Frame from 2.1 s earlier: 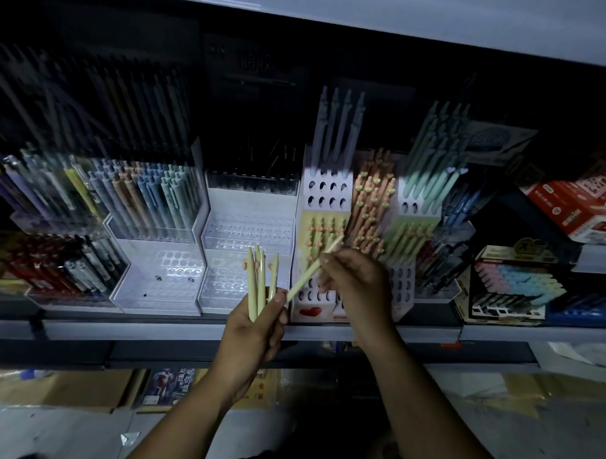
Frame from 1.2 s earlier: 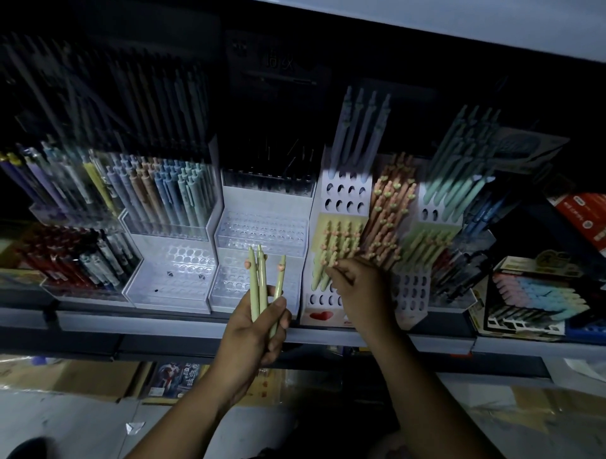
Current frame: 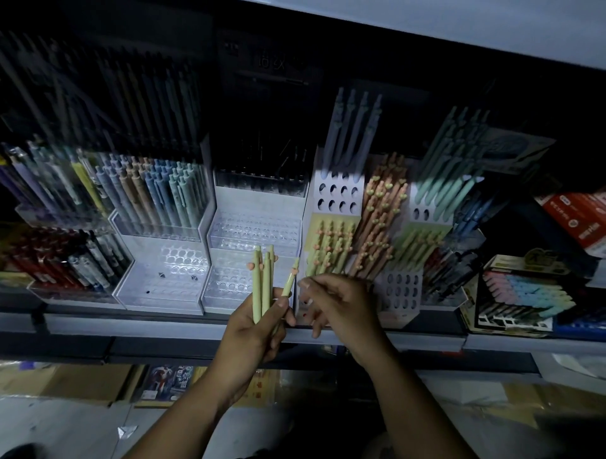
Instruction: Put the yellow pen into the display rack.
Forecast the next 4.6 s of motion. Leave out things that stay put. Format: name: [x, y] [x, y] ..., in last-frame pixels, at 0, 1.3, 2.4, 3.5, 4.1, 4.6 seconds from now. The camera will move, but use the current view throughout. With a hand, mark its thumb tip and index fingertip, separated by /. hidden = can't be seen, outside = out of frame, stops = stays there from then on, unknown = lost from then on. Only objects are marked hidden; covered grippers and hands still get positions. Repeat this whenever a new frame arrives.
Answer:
yellow pen: [286, 292] [337, 268] [330, 274] stops
yellow pen: [270, 282] [267, 289] [279, 292] [352, 276] [342, 272] [341, 274]
yellow pen: [257, 289] [247, 295] [247, 294] [244, 298] [242, 299] [248, 292]
left hand: [284, 297]/[286, 302] [272, 299]/[274, 320] [281, 304]/[285, 299] [273, 302]/[274, 313] [272, 308]/[272, 314] [277, 302]/[277, 312]
right hand: [306, 283]/[299, 289] [346, 258]/[343, 261] [323, 294]/[325, 289] [362, 266]/[353, 283] [337, 272]/[337, 281] [340, 273]/[342, 286]

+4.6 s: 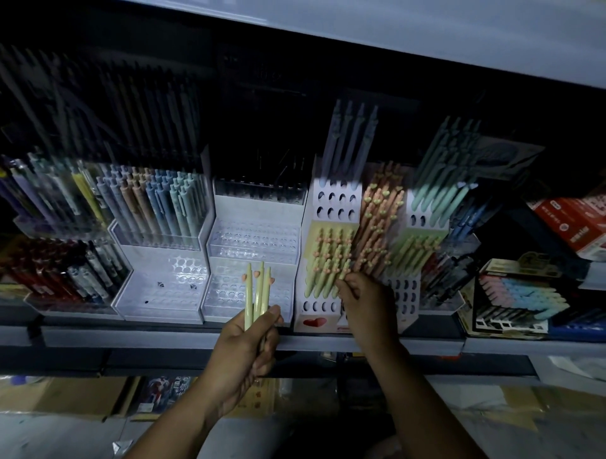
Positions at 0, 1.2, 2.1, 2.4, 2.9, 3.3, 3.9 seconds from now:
yellow pen: [265, 298] [300, 301] [312, 295] stops
yellow pen: [259, 297] [258, 307] [262, 306] [262, 305] [268, 302] [286, 313] [342, 282]
yellow pen: [249, 300] [249, 310] [250, 309] [250, 308] [257, 307] [274, 313] [263, 306]
left hand: [278, 309]/[278, 319] [268, 314]/[284, 327] [265, 313]/[286, 324] [264, 312]/[285, 320] [274, 311]/[289, 321] [293, 321]/[293, 342] [268, 323]/[260, 344]
right hand: [339, 280]/[341, 292] [317, 283]/[310, 282] [318, 289]/[316, 301] [322, 295]/[316, 298] [305, 307]/[304, 314] [291, 306]/[287, 311] [350, 275]/[348, 283]

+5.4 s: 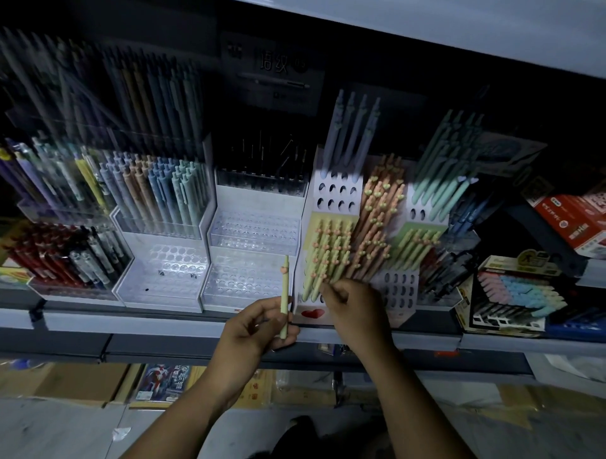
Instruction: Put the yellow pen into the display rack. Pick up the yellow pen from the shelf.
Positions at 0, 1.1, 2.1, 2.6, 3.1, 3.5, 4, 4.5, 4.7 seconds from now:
yellow pen: [284, 297] [344, 274] hidden hidden hidden hidden hidden hidden hidden
left hand: [280, 318]/[290, 306] [269, 313]/[271, 293] [226, 322]/[219, 302] outside unknown
right hand: [322, 284]/[333, 312] [345, 278]/[344, 288] [285, 308]/[281, 305] outside unknown

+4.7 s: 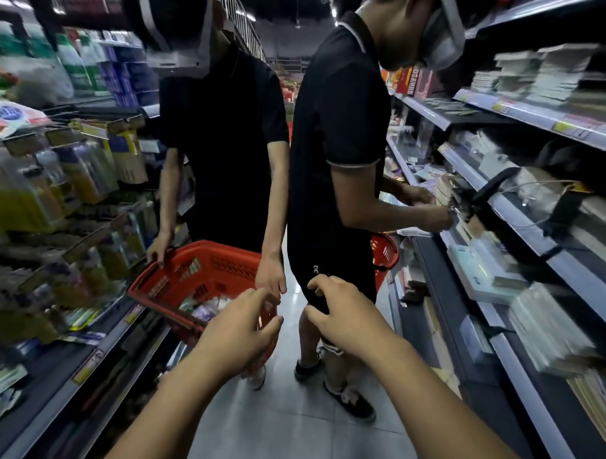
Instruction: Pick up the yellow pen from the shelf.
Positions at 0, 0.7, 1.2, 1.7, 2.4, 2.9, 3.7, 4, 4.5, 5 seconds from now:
left hand: [282, 314]/[281, 301] [292, 343]/[283, 326] [247, 420]/[233, 396] outside [86, 326]/[83, 314] [171, 232]/[174, 225] [270, 140]/[272, 137] [299, 121]/[302, 119] [351, 106]/[354, 104] [400, 102]/[405, 101]
right hand: [307, 302]/[308, 280] [301, 335]/[299, 311] [245, 388]/[242, 362] [143, 442]/[145, 408] [119, 305]/[130, 287] [193, 229]/[204, 219] [283, 146]/[288, 142] [312, 125]/[316, 123] [359, 109]/[364, 107] [408, 105]/[415, 102]

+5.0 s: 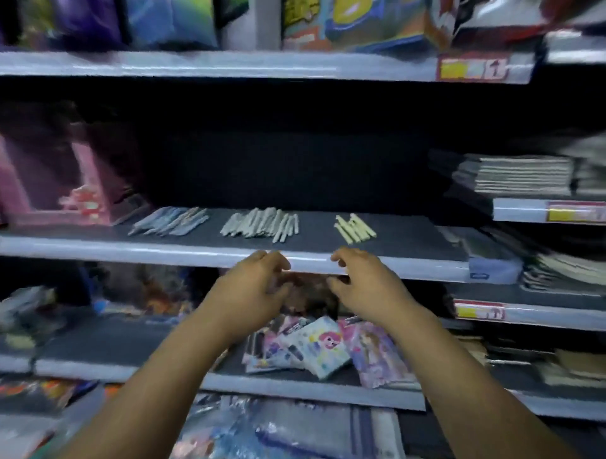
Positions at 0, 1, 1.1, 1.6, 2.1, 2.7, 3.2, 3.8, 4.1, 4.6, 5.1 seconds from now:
bunch of yellow pens: [354, 228] [354, 228] [354, 228] [352, 236] [358, 230] [350, 236] [345, 209] [351, 196] [358, 202] [362, 203] [368, 199]
left hand: [292, 282]/[289, 268] [349, 223]/[350, 229] [351, 224]/[352, 229] [343, 219]/[347, 213] [371, 235]/[355, 222] [364, 231]/[352, 222] [350, 211]/[345, 205] [361, 203]/[357, 193] [368, 223]/[363, 219] [373, 218]/[363, 220] [377, 216]/[367, 214]
right hand: [328, 276]/[332, 256] [360, 215]/[355, 222] [362, 214]/[356, 219] [363, 215]/[353, 216] [357, 219]/[352, 222] [369, 223]/[358, 229] [380, 192]/[379, 192] [347, 184]/[348, 182] [348, 190]/[351, 189] [365, 171]/[368, 168] [383, 169]/[379, 170]

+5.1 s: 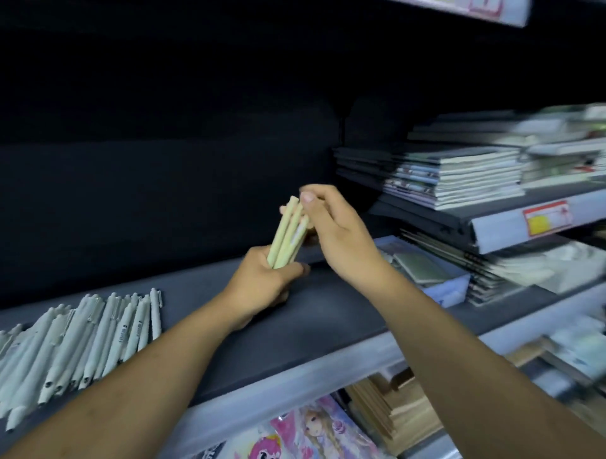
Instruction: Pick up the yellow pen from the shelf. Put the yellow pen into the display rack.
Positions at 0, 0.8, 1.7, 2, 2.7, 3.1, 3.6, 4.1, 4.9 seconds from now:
bunch of yellow pens: [285, 246] outside hidden hidden hidden outside outside outside outside

